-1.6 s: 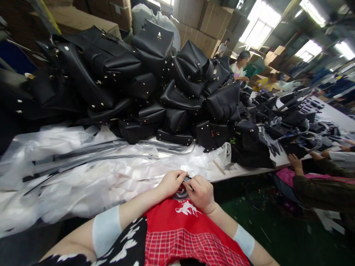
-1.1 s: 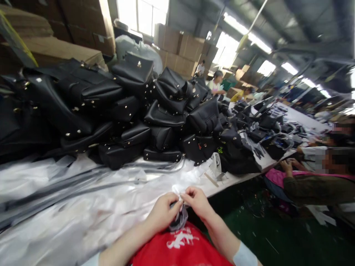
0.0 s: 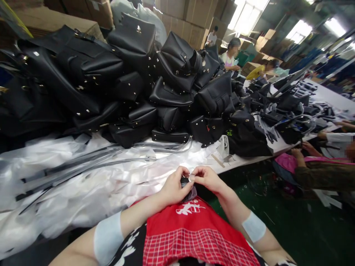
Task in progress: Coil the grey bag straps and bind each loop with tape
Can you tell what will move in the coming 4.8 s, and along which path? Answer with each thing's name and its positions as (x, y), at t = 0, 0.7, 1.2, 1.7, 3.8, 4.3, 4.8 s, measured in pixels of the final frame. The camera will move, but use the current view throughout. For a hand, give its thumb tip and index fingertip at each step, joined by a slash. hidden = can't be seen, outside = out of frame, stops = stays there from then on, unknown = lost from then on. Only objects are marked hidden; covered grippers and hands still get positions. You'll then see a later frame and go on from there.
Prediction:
grey plastic-sleeved bag strap: (189, 189) (198, 170) (215, 170) (216, 166) (278, 143) (258, 136) hidden
white paper binding strip: (191, 178) (195, 169) (213, 170) (214, 167) hidden hidden hidden
left hand: (192, 181)/(189, 177) (198, 168)/(194, 170) (217, 168)/(211, 170) (216, 165)/(212, 168) unknown
right hand: (190, 178)/(191, 178) (217, 163)/(214, 157) (229, 151)/(228, 154) (231, 158)/(232, 160) (268, 144)/(271, 143) (262, 135)/(258, 139) unknown

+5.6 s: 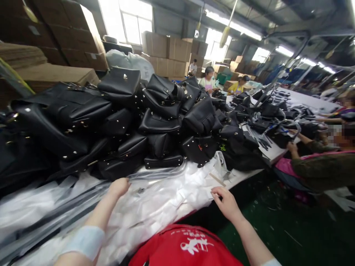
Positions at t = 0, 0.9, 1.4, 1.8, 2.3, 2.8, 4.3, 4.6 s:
grey plastic-sleeved bag strap: (105, 194) (199, 230) (265, 208) (194, 234) (209, 219) (203, 217) (227, 178) (225, 184)
left hand: (130, 185)/(129, 189) (187, 221)/(174, 236) (168, 203)/(160, 210) (221, 229)/(215, 242) (170, 228)/(164, 240) (180, 220)/(176, 233) (213, 168)/(215, 166) (216, 192)/(209, 196)

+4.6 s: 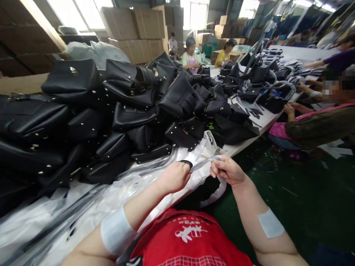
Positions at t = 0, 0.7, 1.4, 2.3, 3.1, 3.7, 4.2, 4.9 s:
grey plastic-sleeved bag strap: (202, 163) (195, 165) (194, 158) (189, 146) (167, 139) (176, 160) (175, 174) (173, 186)
left hand: (192, 173)/(188, 178) (189, 175)/(186, 184) (187, 151)/(189, 176) (196, 143)/(189, 148) (157, 123)/(165, 132) (186, 167)/(176, 170) (171, 154)/(171, 176) (174, 169)/(177, 169)

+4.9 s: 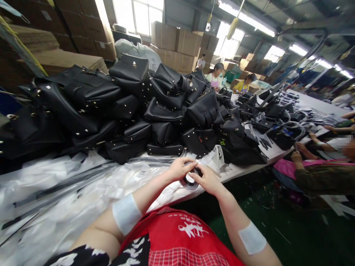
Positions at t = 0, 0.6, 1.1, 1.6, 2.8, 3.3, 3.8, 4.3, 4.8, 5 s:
grey plastic-sleeved bag strap: (191, 179) (186, 203) (186, 199) (183, 195) (184, 192) (177, 195) (179, 193) stops
brown-backed stack of paper strips: (214, 169) (214, 169) (214, 169) (214, 169) (215, 176) (207, 174) stops
left hand: (198, 164)/(197, 165) (191, 190)/(193, 194) (180, 181)/(186, 183) (187, 182)/(188, 188) (189, 177)/(189, 184) (183, 180)/(182, 188) (186, 179)/(184, 186) stops
right hand: (190, 174)/(192, 173) (187, 201)/(184, 198) (186, 204)/(187, 197) (199, 185)/(197, 191) (215, 177)/(216, 179) (208, 179)/(209, 180) stops

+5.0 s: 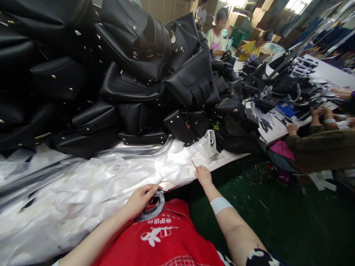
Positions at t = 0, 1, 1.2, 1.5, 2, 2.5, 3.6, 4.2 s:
grey plastic-sleeved bag strap: (152, 205) (149, 208) (149, 207) (149, 208) (146, 207) (142, 211) (136, 214) (141, 214)
white paper binding strip: hidden hidden hidden hidden hidden (196, 157) (142, 199) (150, 197)
brown-backed stack of paper strips: (194, 164) (194, 159) (197, 159) (199, 159) (198, 154) hidden hidden hidden
left hand: (160, 187)/(162, 191) (157, 189)/(160, 191) (156, 189)/(159, 191) (157, 190)/(162, 193) (153, 191)/(158, 192) (149, 194)/(155, 194) (142, 193)/(150, 197) (146, 204)/(149, 206)
right hand: (197, 170)/(197, 170) (197, 162)/(199, 164) (201, 162)/(202, 163) (204, 160)/(204, 160) (200, 159)/(203, 159) (199, 160)/(199, 160) (140, 205)/(147, 203) (144, 194)/(149, 198)

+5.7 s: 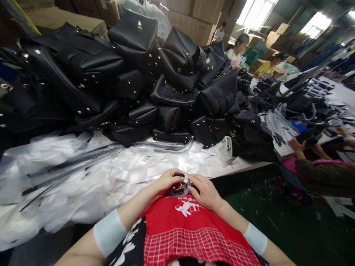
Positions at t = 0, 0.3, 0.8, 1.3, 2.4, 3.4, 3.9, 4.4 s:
grey plastic-sleeved bag strap: (180, 186) (196, 178) (205, 168) (220, 168) (197, 169) (194, 166) (265, 140) (256, 136)
white paper binding strip: (185, 180) (197, 173) (206, 165) (222, 164) (200, 166) (195, 167) (266, 138) hidden
left hand: (185, 177)/(185, 177) (196, 175)/(193, 173) (211, 165)/(206, 165) (225, 163)/(219, 165) (202, 168)/(198, 166) (196, 168)/(193, 167) unknown
right hand: (189, 186)/(184, 176) (199, 181)/(195, 172) (221, 165)/(217, 158) (231, 153)/(230, 155) (209, 166)/(209, 170) (193, 165)/(191, 168) (264, 145)/(262, 144) (270, 127)/(266, 127)

